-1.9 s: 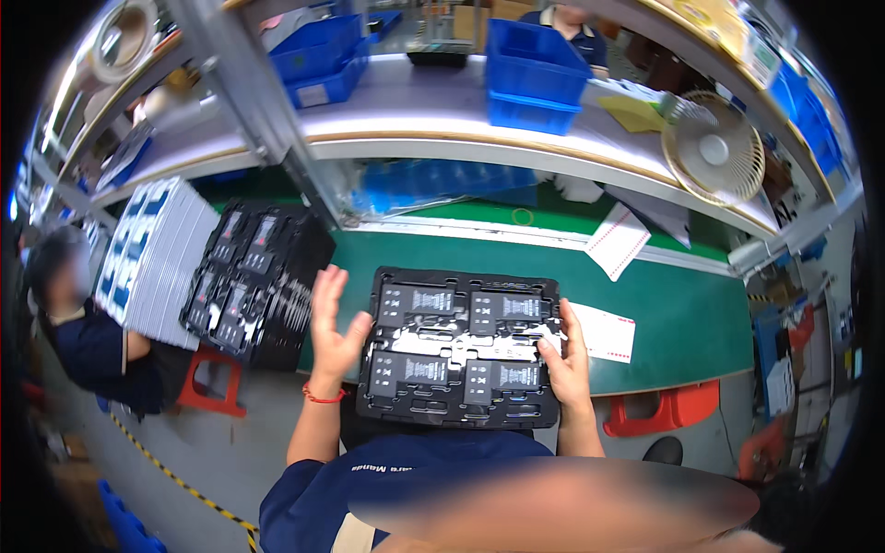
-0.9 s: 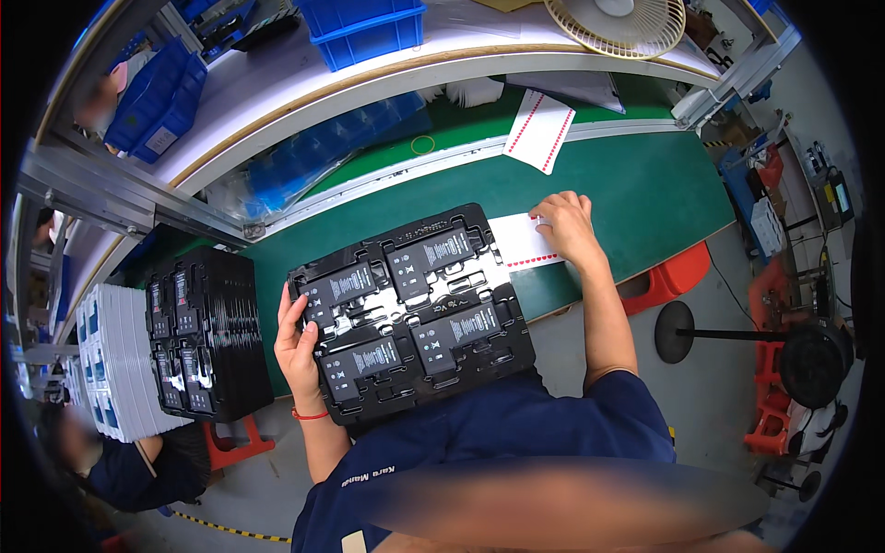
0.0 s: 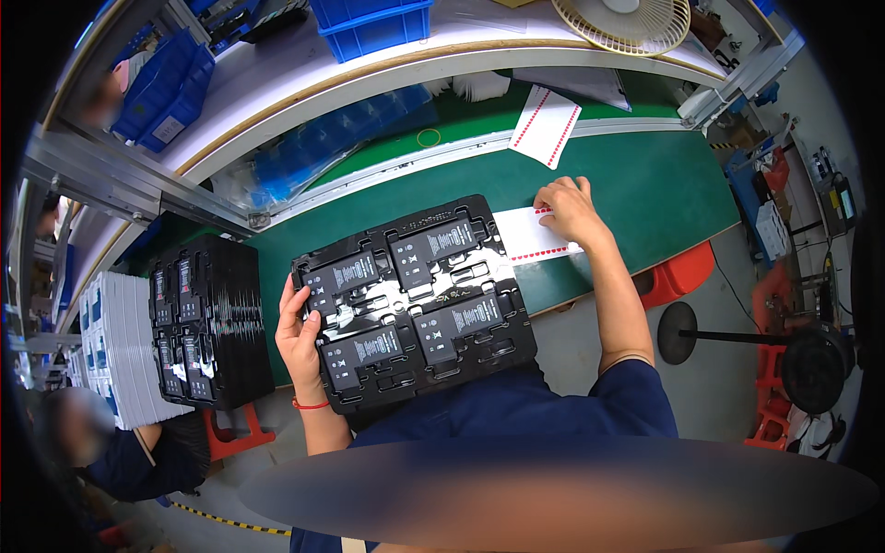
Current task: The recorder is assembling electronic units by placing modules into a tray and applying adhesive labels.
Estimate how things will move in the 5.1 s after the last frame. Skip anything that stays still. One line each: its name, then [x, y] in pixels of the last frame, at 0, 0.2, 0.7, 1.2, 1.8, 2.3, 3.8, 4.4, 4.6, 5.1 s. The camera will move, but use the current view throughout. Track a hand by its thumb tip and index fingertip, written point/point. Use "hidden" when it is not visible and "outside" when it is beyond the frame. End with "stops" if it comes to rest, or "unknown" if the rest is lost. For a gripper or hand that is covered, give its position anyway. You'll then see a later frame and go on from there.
black phone battery: [342, 278] [342, 278] [342, 278] [342, 278] [342, 278] [350, 271] [315, 276] [319, 288] stops
small red-tabbed sticker: hidden hidden hidden hidden [540, 216] [440, 207] [334, 261] [342, 277] stops
left hand: [314, 313]/[307, 287] [314, 312]/[307, 287] [313, 313]/[305, 287] [313, 313]/[305, 287] [317, 317]/[305, 291] [337, 302]/[336, 273] [335, 264]/[333, 260] [365, 332]/[336, 292] [361, 311]/[339, 277] [417, 293]/[429, 262]
right hand: [547, 224]/[541, 208] [548, 223]/[542, 210] [547, 222]/[541, 209] [546, 221]/[541, 212] [549, 226]/[548, 226] [448, 202]/[450, 197] [348, 258]/[346, 253] [500, 191]/[500, 183] [553, 216]/[550, 208] [549, 220]/[547, 215]

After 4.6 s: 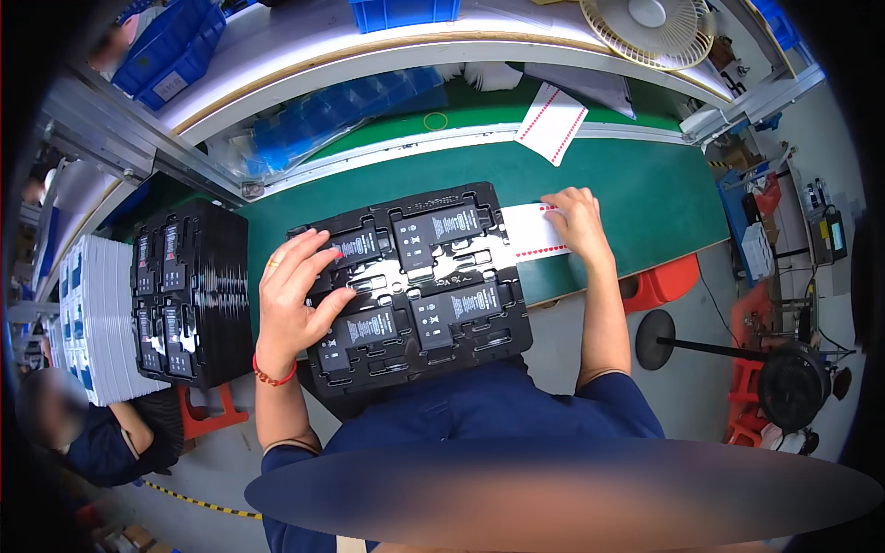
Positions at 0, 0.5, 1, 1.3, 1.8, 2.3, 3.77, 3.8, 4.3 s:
black phone battery: [438, 229] [438, 229] [440, 224] [430, 216] [428, 215] [430, 215] [438, 230] stops
small red-tabbed sticker: hidden [542, 209] [530, 192] [454, 201] [443, 196] [438, 201] [437, 230] stops
small red-tabbed sticker: hidden hidden hidden hidden hidden hidden [545, 206] [547, 205] [536, 238]
left hand: [355, 290]/[335, 254] [414, 276]/[429, 245] [413, 243]/[419, 230] [420, 228]/[422, 217] [422, 225]/[422, 215] [422, 227]/[422, 217] [415, 255]/[419, 235] [415, 255]/[420, 235] [442, 349]/[457, 325]
right hand: [549, 212]/[547, 203] [545, 215]/[544, 210] [538, 194]/[543, 191] [457, 193]/[451, 176] [444, 204]/[429, 181] [451, 200]/[445, 171] [551, 210]/[549, 206] [552, 210]/[551, 207] [544, 235]/[546, 232]

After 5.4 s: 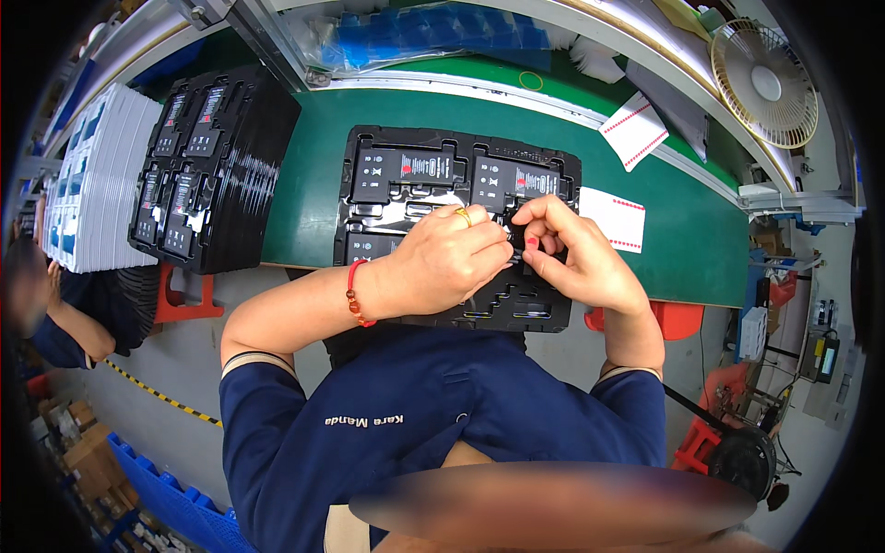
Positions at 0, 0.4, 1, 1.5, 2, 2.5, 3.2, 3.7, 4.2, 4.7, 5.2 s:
black phone battery: [373, 250] [373, 250] [373, 250] [373, 250] [397, 261] [391, 252] [385, 240] [395, 237] [407, 243] [190, 197] [190, 197]
small red-tabbed sticker: [531, 242] [529, 242] [514, 271] stops
small red-tabbed sticker: hidden hidden hidden [614, 202] [627, 204] [445, 217] [413, 218] [402, 222] [404, 243] [399, 259] [399, 259]
left hand: [499, 265]/[499, 255] [491, 268]/[504, 253] [481, 300]/[495, 274] [481, 295]/[490, 273] [360, 281]/[384, 248] [382, 274]/[385, 243] [398, 244]/[393, 234] [397, 246]/[393, 233] [393, 254]/[391, 241] [367, 264]/[345, 227] [354, 252]/[337, 219]
right hand: [528, 256]/[519, 223] [538, 270]/[540, 258] [615, 208]/[621, 198] [615, 206]/[614, 199] [632, 212]/[635, 213] [455, 210]/[456, 197] [415, 228]/[409, 207] [418, 223]/[417, 209] [420, 253]/[414, 236] [570, 198]/[588, 179] [568, 191]/[583, 168]

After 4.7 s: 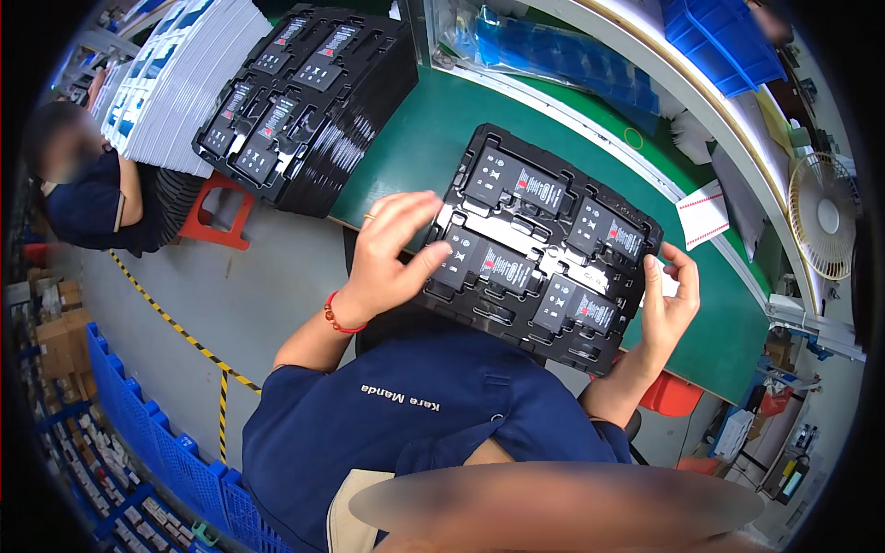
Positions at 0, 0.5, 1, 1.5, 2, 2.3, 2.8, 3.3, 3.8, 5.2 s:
black plastic battery tray: [543, 252] [540, 244] [537, 233] [354, 107] [291, 82] [295, 81] [293, 83] [284, 87] stops
black plastic battery tray: hidden hidden hidden [535, 231] [536, 227] [535, 232] [537, 239] [534, 248] stops
black phone battery: hidden hidden hidden [514, 180] [514, 180] [514, 180] [514, 180] [514, 180] [514, 180] [509, 161]
left hand: [449, 257]/[440, 214] [440, 241]/[433, 203] [472, 219]/[483, 177] [261, 170]/[255, 143] [245, 150]/[229, 135] [244, 140]/[227, 131] [248, 148]/[227, 137] [265, 142]/[213, 139] [455, 199]/[497, 171] [519, 174]/[525, 166]
right hand: [641, 260]/[660, 249] [636, 252]/[654, 236] [655, 253]/[654, 232] [654, 245]/[648, 228] [648, 247]/[651, 229] [646, 250]/[652, 232] [643, 252]/[651, 234] [652, 270]/[662, 251] [662, 288]/[668, 272] [548, 153]/[546, 130]

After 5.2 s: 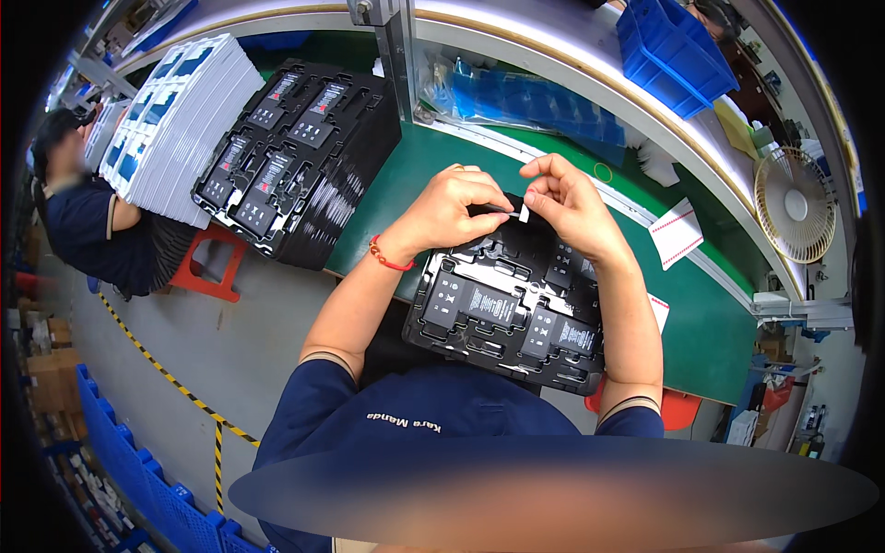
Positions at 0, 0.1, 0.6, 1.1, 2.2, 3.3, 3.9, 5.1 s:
black phone battery: [491, 209] [490, 208] [490, 206] [490, 207] [506, 226] stops
black phone battery: [574, 265] [574, 265] hidden hidden hidden [583, 264] [584, 258] [577, 246]
small red-tabbed sticker: [526, 207] [522, 207] [519, 203] [518, 203] [501, 227] stops
small red-tabbed sticker: hidden hidden hidden hidden hidden [649, 301] [663, 279] [600, 242]
left hand: [500, 220]/[505, 212] [500, 219]/[505, 212] [500, 217]/[505, 208] [501, 217]/[503, 208] [491, 244]/[492, 228] [552, 289]/[580, 278] [559, 268]/[575, 261] [582, 257]/[582, 251]
right hand: [526, 198]/[522, 176] [522, 200]/[518, 176] [517, 207]/[514, 179] [517, 210]/[520, 180] [538, 246]/[549, 215] [646, 306]/[648, 299] [667, 283]/[669, 281] [601, 252]/[608, 224]

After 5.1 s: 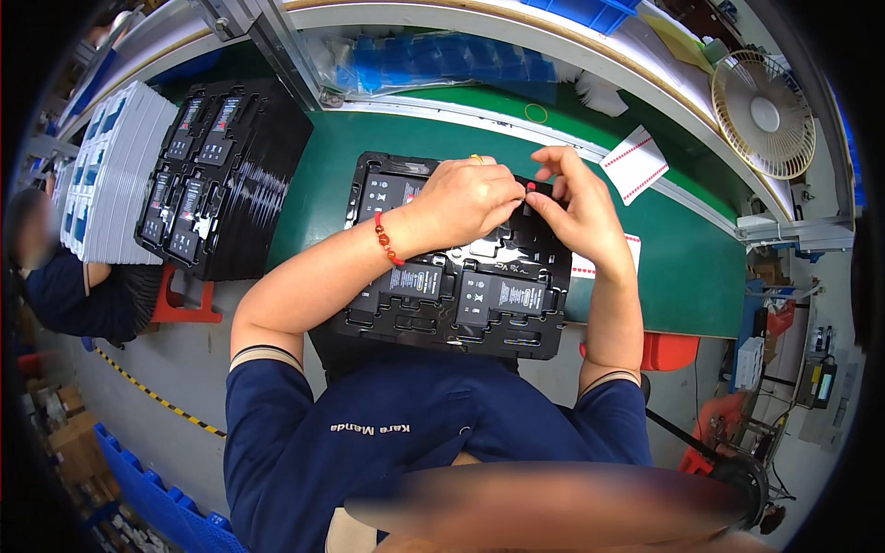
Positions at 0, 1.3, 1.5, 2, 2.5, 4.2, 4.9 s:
black phone battery: [509, 196] [512, 216] stops
small red-tabbed sticker: [530, 187] [517, 217] stops
small red-tabbed sticker: hidden hidden hidden [634, 250] [544, 284] [505, 287] [502, 298]
left hand: [514, 207]/[513, 200] [492, 229]/[490, 219] [493, 229]/[488, 222] [459, 333]/[482, 321] [470, 326]/[483, 311] [490, 306]/[500, 294] [475, 322]/[479, 295]
right hand: [535, 198]/[537, 166] [626, 250]/[627, 237] [621, 248]/[622, 236] [637, 254]/[639, 254] [551, 283]/[553, 277] [527, 301]/[535, 289] [627, 237]/[627, 232]

